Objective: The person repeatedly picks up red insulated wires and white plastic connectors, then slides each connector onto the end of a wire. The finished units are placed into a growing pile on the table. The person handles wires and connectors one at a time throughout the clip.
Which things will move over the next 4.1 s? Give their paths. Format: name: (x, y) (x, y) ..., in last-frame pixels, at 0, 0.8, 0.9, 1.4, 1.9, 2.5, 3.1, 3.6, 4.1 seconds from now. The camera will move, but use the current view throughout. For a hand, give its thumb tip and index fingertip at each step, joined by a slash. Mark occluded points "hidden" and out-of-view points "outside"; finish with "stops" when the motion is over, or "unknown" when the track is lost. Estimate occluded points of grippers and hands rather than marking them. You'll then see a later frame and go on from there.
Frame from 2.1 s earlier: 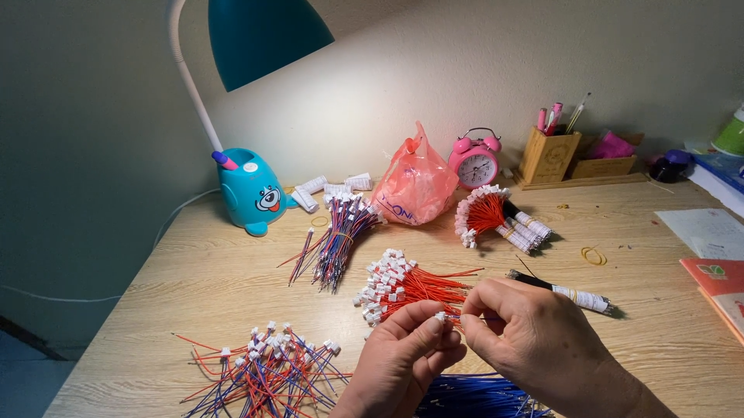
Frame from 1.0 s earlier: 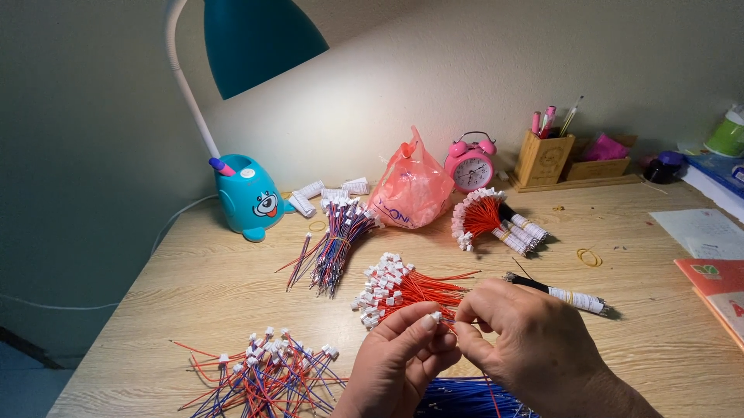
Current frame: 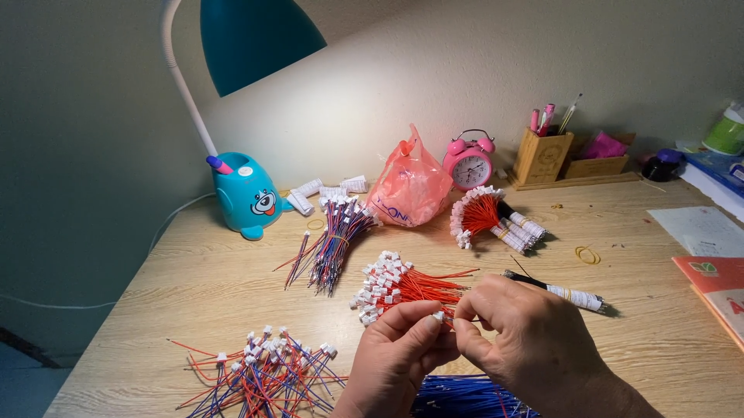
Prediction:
red wire with white connector: (443, 317) (440, 316) (438, 315) (267, 333) hidden hidden hidden hidden hidden
red wire with white connector: hidden hidden hidden hidden hidden (439, 278) (433, 282) (436, 279) (423, 284)
left hand: (436, 322)/(441, 311) (439, 319)/(442, 309) (437, 318)/(438, 308) (257, 332)/(272, 328) (378, 291)/(379, 271) (414, 289)/(418, 274) (405, 286)/(410, 288) (401, 295)/(407, 280) (380, 276)/(385, 285)
right hand: (463, 320)/(469, 328) (447, 319)/(456, 335) (444, 319)/(454, 335) (433, 281)/(433, 276) (437, 274)/(441, 291) (463, 276)/(463, 283) (462, 289)/(465, 300) (471, 282)/(473, 294) (468, 405)/(464, 402)

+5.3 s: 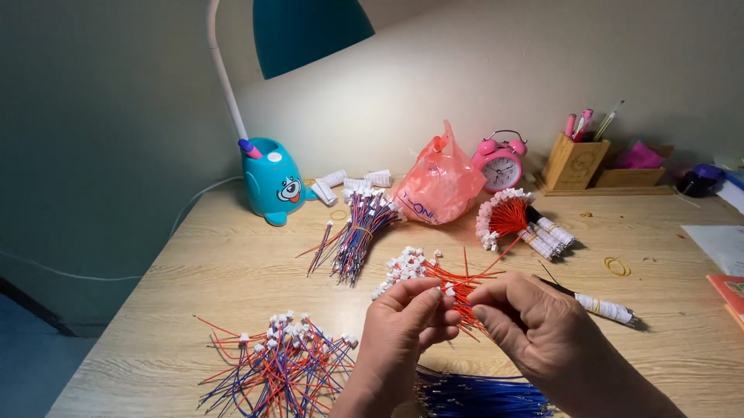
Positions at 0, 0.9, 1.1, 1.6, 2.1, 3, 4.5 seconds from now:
red wire with white connector: (453, 293) (461, 303) (461, 306) (456, 307) (452, 309) (464, 322) (488, 354)
left hand: (439, 290)/(439, 286) (449, 306)/(448, 294) (450, 308)/(451, 298) (446, 306)/(446, 294) (442, 307)/(436, 293) (447, 312)/(443, 302) (447, 315)/(448, 303)
right hand: (477, 315)/(469, 306) (478, 309)/(480, 304) (473, 304)/(470, 292) (475, 304)/(478, 312) (471, 307)/(476, 314) (472, 309)/(479, 309) (471, 311)/(485, 315)

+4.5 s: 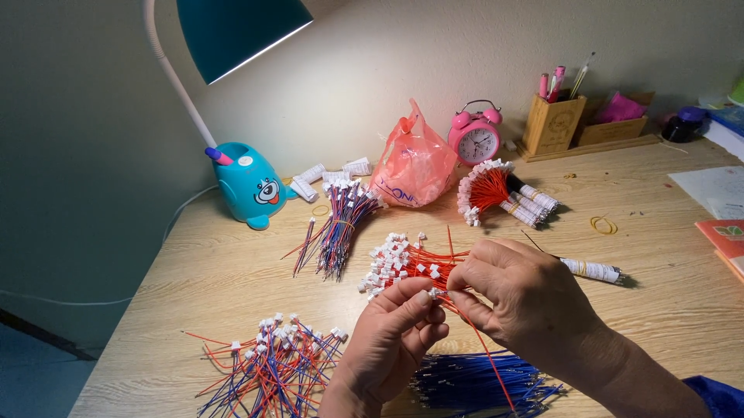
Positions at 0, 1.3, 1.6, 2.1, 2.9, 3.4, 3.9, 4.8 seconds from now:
red wire with white connector: (474, 330) (466, 337) (457, 337) (460, 337) (464, 337) (461, 342) (472, 335) (460, 338)
left hand: (430, 296)/(430, 285) (433, 294)/(435, 284) (433, 296)/(435, 285) (434, 296)/(435, 284) (437, 295)/(437, 284) (412, 283)/(415, 270) (426, 289)/(432, 278) (424, 293)/(431, 281)

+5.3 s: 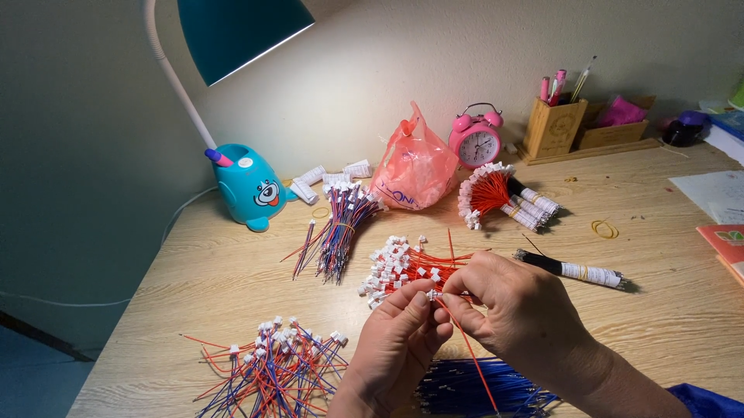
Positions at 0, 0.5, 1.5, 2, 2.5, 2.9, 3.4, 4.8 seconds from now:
red wire with white connector: (467, 341) (466, 346) (464, 347) (480, 339) (484, 337) (488, 338) (482, 340) (472, 345)
right hand: (445, 297)/(459, 305) (448, 297)/(463, 302) (452, 294)/(470, 307) (457, 287)/(461, 302) (459, 286)/(460, 302) (459, 286)/(462, 304) (457, 297)/(463, 305) (455, 296)/(464, 301)

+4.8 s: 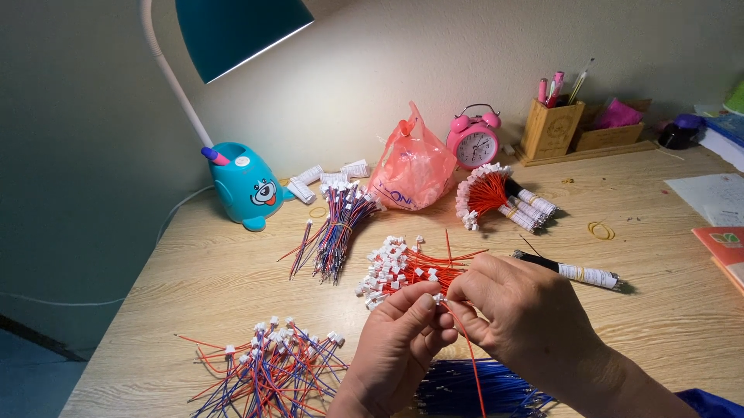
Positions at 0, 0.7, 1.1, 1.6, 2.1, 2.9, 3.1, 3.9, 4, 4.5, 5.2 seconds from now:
red wire with white connector: (470, 346) (461, 350) (461, 348) (448, 350) (458, 346) (356, 332) (278, 359) hidden hidden hidden hidden
red wire with white connector: hidden hidden hidden hidden hidden hidden hidden hidden hidden (416, 237) (433, 306)
blue wire: hidden hidden hidden hidden hidden hidden hidden (453, 332) (459, 321) (491, 245) (439, 306)
left hand: (431, 299)/(439, 288) (435, 299)/(440, 290) (433, 297)/(439, 288) (435, 295)/(439, 287) (429, 291)/(433, 283) (312, 309)/(320, 300) (253, 335)/(270, 332) (427, 243)/(409, 244) (438, 250)/(409, 245) (426, 219)/(416, 219) (420, 297)/(428, 293)
right hand: (452, 296)/(462, 301) (447, 300)/(463, 306) (447, 304)/(455, 311) (445, 303)/(452, 314) (447, 304)/(449, 307) (466, 328)/(469, 330) (455, 351)/(458, 352) (494, 353)/(483, 344) (490, 330)/(486, 327) (514, 257)/(488, 247) (442, 309)/(440, 314)

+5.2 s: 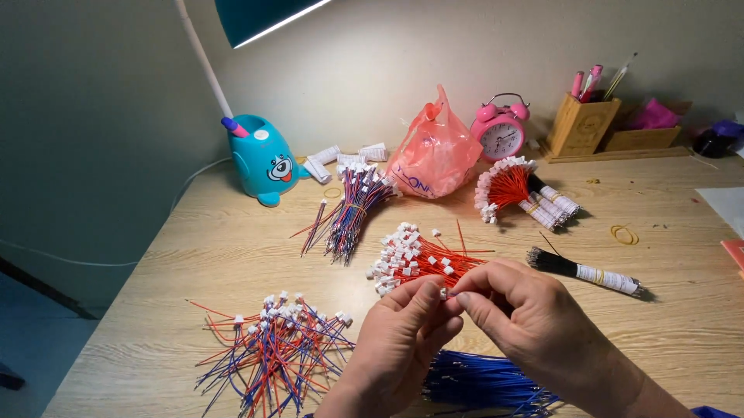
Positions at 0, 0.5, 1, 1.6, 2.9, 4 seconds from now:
red wire with white connector: (446, 295) (454, 300) (457, 305) (455, 304) (464, 347) (459, 352)
left hand: (435, 284)/(442, 281) (433, 291)/(432, 282) (443, 297)/(438, 286) (442, 295)/(435, 285) (434, 294)/(432, 281) (432, 295)/(438, 289)
right hand: (458, 298)/(454, 303) (464, 300)/(466, 304) (474, 291)/(479, 302) (466, 302)/(469, 308) (455, 295)/(464, 301) (458, 303)/(465, 309)

